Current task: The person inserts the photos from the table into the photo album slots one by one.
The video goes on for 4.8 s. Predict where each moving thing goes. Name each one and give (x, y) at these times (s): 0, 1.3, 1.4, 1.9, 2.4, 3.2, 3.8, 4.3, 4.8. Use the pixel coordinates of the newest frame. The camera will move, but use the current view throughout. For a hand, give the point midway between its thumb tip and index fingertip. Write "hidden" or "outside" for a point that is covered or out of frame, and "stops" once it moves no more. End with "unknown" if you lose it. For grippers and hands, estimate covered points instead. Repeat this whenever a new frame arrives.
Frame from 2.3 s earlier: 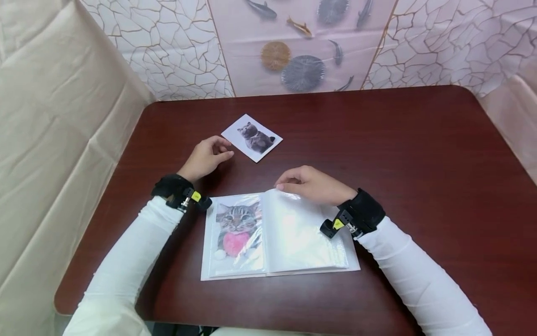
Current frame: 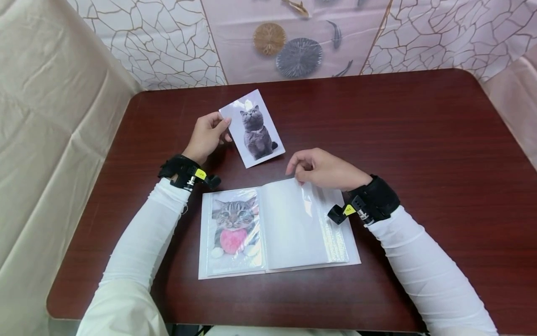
gray cat photo: (252, 129) (267, 142) (269, 142) (274, 142) (275, 144) (275, 144) (276, 146) (277, 151) (279, 157)
left hand: (237, 123) (254, 130) (255, 130) (261, 132) (260, 133) (261, 132) (264, 125) (265, 129) (264, 131)
right hand: (299, 173) (299, 167) (300, 166) (297, 164) (292, 165) stops

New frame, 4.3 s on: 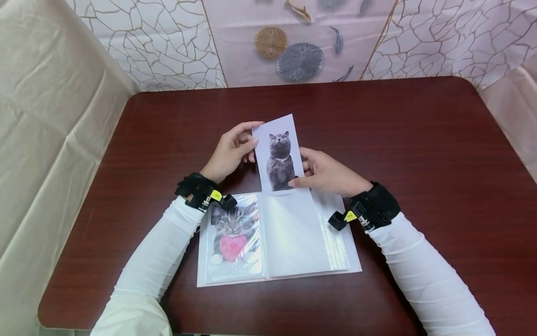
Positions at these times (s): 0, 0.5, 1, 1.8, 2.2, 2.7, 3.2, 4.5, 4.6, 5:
gray cat photo: (279, 156) (280, 161) (280, 168) (282, 176) (281, 175) (282, 177) (284, 183) (287, 200) (288, 202) (290, 211)
left hand: (266, 133) (265, 135) (267, 138) (270, 145) (269, 144) (270, 146) (273, 153) (277, 166) (278, 168) (279, 173)

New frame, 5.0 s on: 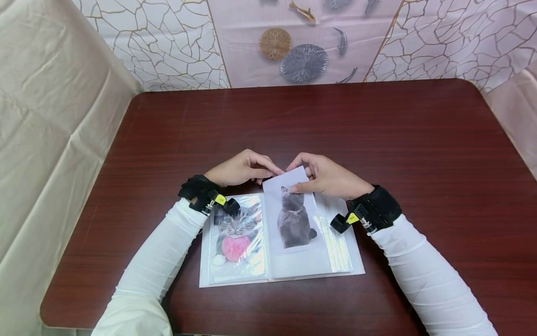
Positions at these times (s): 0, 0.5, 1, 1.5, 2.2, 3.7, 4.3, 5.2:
gray cat photo: (293, 212) (294, 222) (301, 232) (314, 239) (314, 239) (314, 239) (314, 239) hidden
white photo album: (274, 239) (274, 238) (277, 236) (280, 238) (279, 235) (286, 234) (308, 230) (313, 228)
left hand: (282, 174) (283, 179) (280, 179) (254, 187) (232, 206) (246, 183) (284, 196) (281, 196)
right hand: (294, 181) (296, 186) (298, 188) (300, 189) (307, 177) (304, 191) (305, 178) (316, 178)

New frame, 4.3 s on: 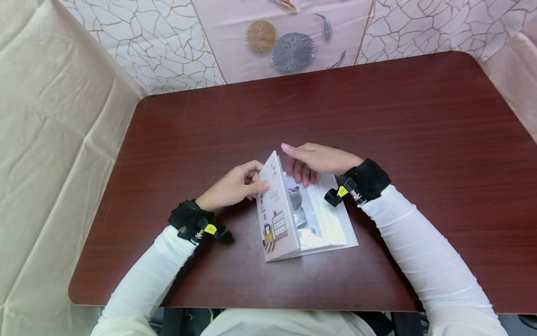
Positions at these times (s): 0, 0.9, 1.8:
white photo album: (298, 211) (304, 210) (308, 204)
left hand: (274, 181) (272, 181) (276, 168)
right hand: (292, 162) (304, 161) (308, 159)

